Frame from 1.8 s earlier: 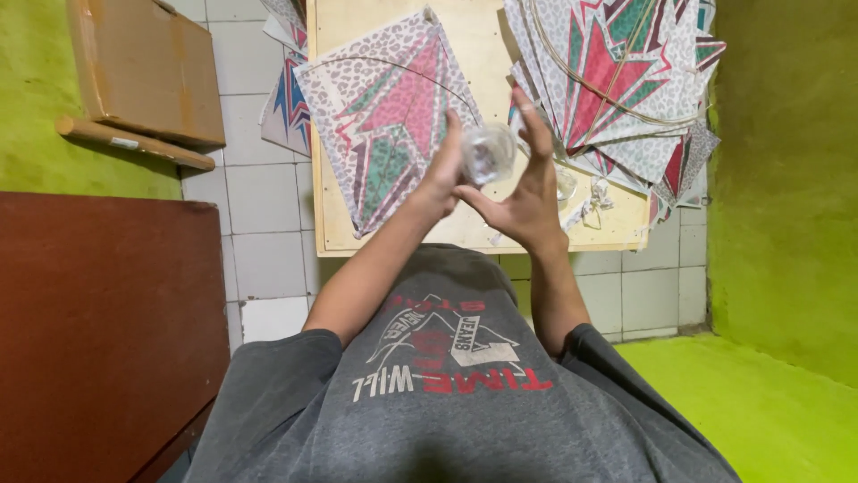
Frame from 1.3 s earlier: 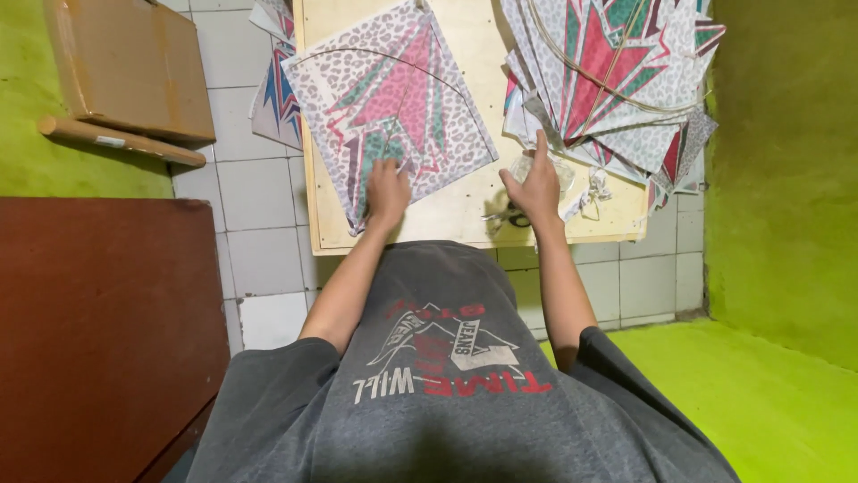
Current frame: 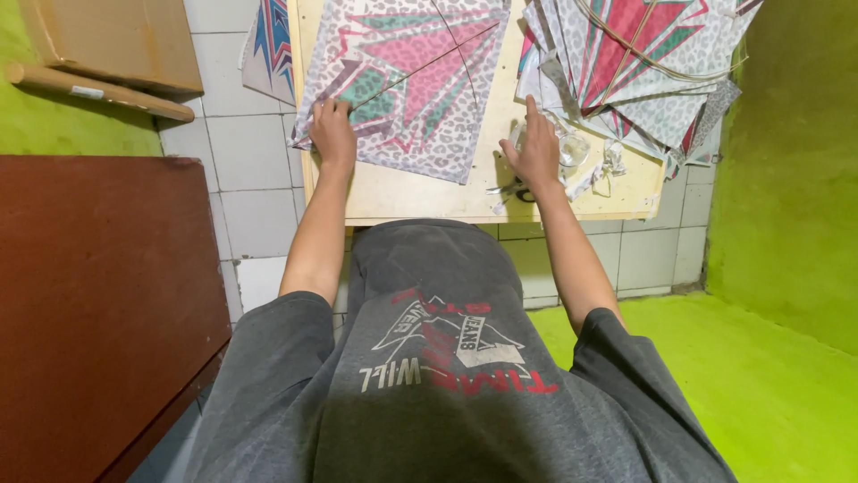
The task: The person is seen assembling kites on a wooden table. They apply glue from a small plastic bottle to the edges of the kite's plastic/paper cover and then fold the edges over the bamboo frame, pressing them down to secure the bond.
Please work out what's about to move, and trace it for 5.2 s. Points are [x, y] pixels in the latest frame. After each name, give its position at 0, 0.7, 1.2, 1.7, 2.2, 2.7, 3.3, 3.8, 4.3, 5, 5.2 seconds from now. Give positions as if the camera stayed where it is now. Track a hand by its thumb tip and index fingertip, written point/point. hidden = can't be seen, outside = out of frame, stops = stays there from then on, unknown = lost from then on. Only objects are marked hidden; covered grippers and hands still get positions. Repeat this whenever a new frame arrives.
leopard-print kite with pink and green star: [402, 78] [399, 81] [406, 76] [401, 73] [398, 71] [403, 56] [395, 66] [399, 73] [400, 82] stops
left hand: [341, 116]/[349, 110] [339, 164]/[314, 150] [293, 138]/[276, 134] [290, 146]/[278, 137] [275, 129]/[272, 127] [269, 90]/[254, 92] [437, 165]/[421, 162] [441, 168]/[434, 168] [439, 168]/[438, 161] [433, 168]/[439, 165] [432, 167]/[438, 168]
right hand: [501, 140]/[529, 95] [500, 137]/[528, 92] [496, 141]/[528, 89] [451, 154]/[465, 113] [464, 151]/[476, 112] [466, 157]/[468, 124] [463, 133]/[443, 123] [462, 125]/[432, 120] [459, 145]/[437, 152] [464, 158]/[438, 157] [460, 156]/[437, 154]

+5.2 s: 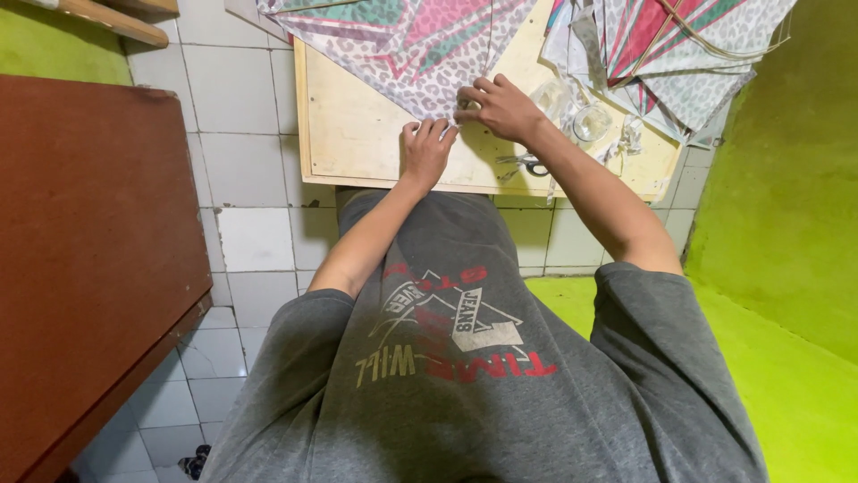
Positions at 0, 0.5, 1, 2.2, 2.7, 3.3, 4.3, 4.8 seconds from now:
left hand: [447, 128]/[454, 129] [449, 130]/[450, 127] [451, 135]/[451, 128] [456, 131]/[451, 127] [449, 131]/[444, 121] [442, 131]/[439, 120] [435, 136]/[435, 122] [429, 140]/[439, 123]
right hand: [477, 118]/[453, 113] [475, 120]/[448, 115] [480, 103]/[453, 103] [474, 105]/[454, 110] [463, 108]/[446, 80] [455, 112]/[442, 59] [449, 111]/[454, 27] [468, 90]/[489, 44]

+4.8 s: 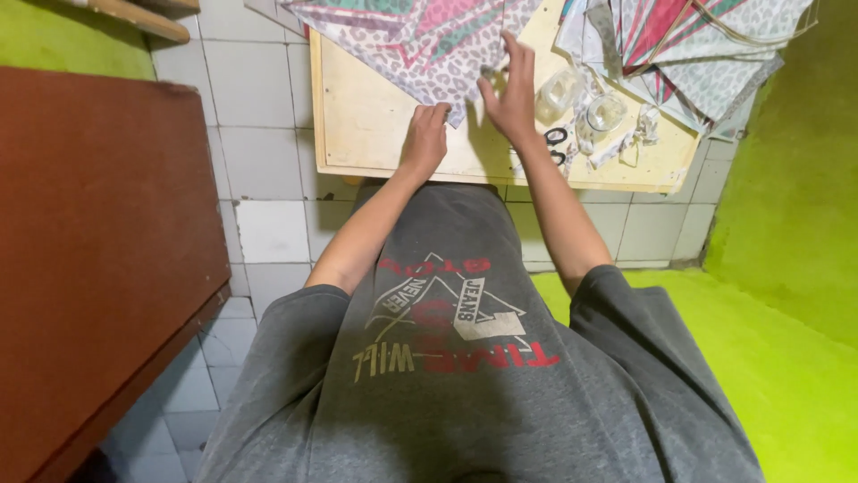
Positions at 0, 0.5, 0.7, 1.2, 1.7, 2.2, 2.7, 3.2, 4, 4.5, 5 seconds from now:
leopard-print kite with pink and green star: [418, 21] [427, 16] [427, 16] [424, 1] [382, 9] [406, 23] [418, 24] [410, 15] [400, 17] stops
left hand: [439, 130]/[450, 112] [331, 25]/[341, 12] [263, 8]/outside outside [274, 96]/[274, 99] [340, 160]/[344, 164] [456, 101]/[463, 92] [502, 93]/[527, 63] [518, 83]/[518, 80] [513, 82]/[519, 80] [512, 78]/[520, 79]
right hand: [478, 78]/[499, 31] [477, 152]/[493, 122] [476, 147]/[491, 116] [480, 144]/[498, 113] [489, 139]/[513, 108] [502, 133]/[523, 105] [536, 127]/[537, 114] [546, 100]/[601, 67] [556, 89]/[605, 42] [576, 88]/[629, 62] [534, 133]/[555, 108]

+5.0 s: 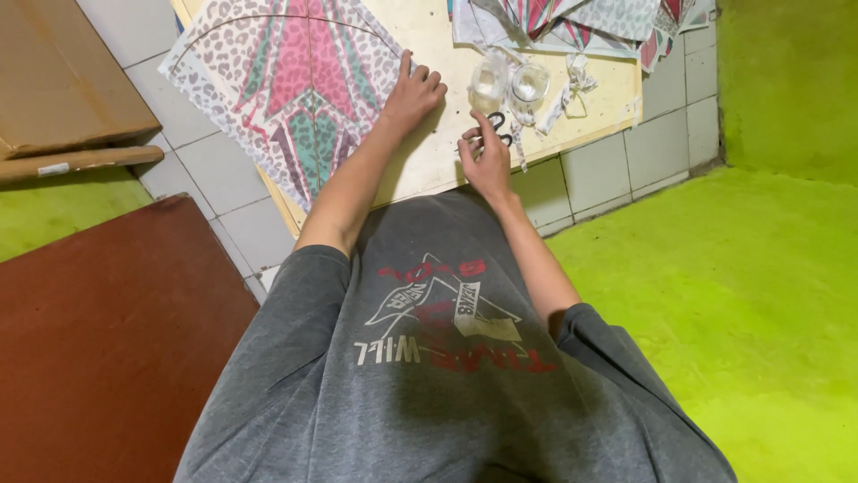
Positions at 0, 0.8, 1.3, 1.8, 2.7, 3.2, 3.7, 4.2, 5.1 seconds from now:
right hand: [459, 139]/[467, 110] [444, 127]/[437, 100] [453, 124]/[440, 103] [451, 122]/[440, 105] [444, 118]/[437, 100] [444, 120]/[438, 104] [440, 123]/[436, 102] [445, 119]/[439, 98] [432, 122]/[433, 108]

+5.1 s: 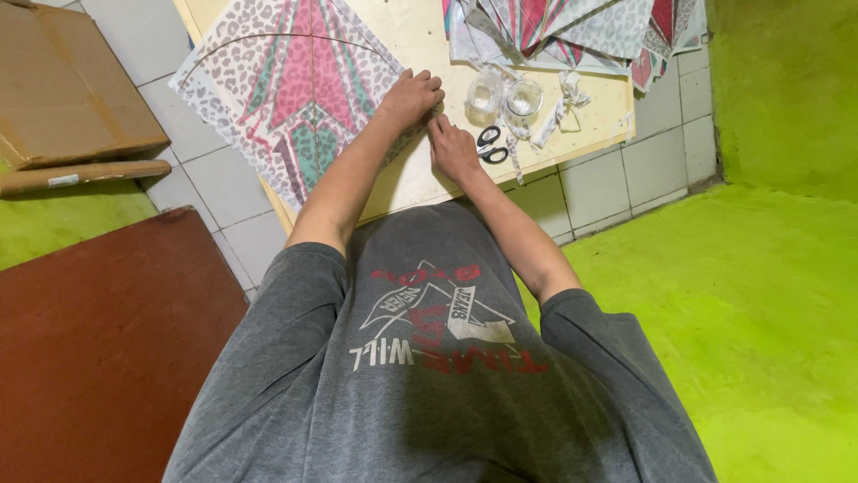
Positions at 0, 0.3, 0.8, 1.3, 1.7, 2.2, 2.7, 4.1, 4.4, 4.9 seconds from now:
left hand: [428, 102]/[433, 99] [427, 104]/[433, 100] [420, 103]/[432, 78] [423, 109]/[405, 50] [409, 105]/[413, 55] [395, 104]/[404, 69] [396, 104]/[404, 69] [322, 130]/[319, 119] [324, 124]/[320, 120] [295, 122]/[302, 102]
right hand: [432, 137]/[433, 124] [428, 140]/[428, 122] [436, 127]/[440, 91] [435, 128]/[435, 92] [442, 134]/[435, 98] [447, 136]/[431, 99] [439, 132]/[421, 90] [406, 80]/[397, 41] [410, 94]/[395, 53] [426, 105]/[397, 67]

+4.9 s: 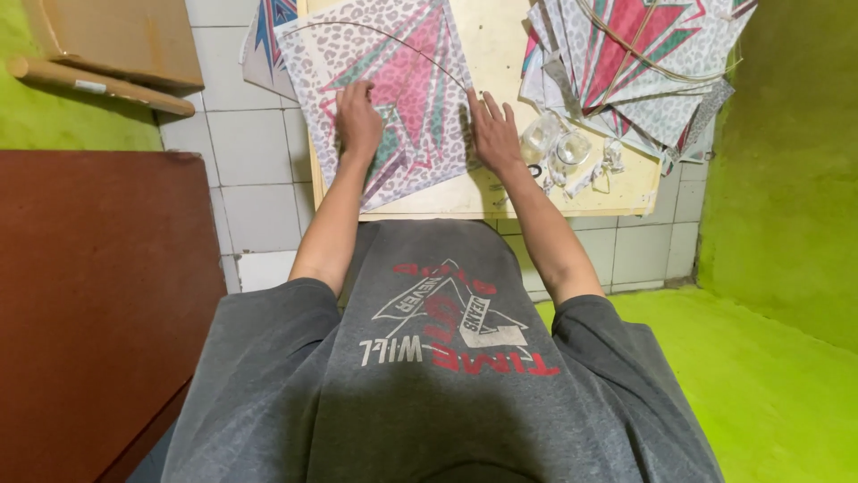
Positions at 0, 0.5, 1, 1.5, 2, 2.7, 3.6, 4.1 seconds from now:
left hand: [360, 103]/[374, 88] [379, 167]/[379, 138] [383, 162]/[380, 136] [374, 158]/[369, 152] [369, 156]/[366, 149] [361, 155]/[366, 147] [355, 149]/[357, 143] [346, 131]/[353, 128]
right hand: [483, 129]/[471, 87] [457, 127]/[463, 93] [460, 124]/[468, 91] [463, 121]/[472, 88] [461, 123]/[471, 89] [474, 144]/[468, 110] [458, 164]/[464, 129] [459, 179]/[463, 149]

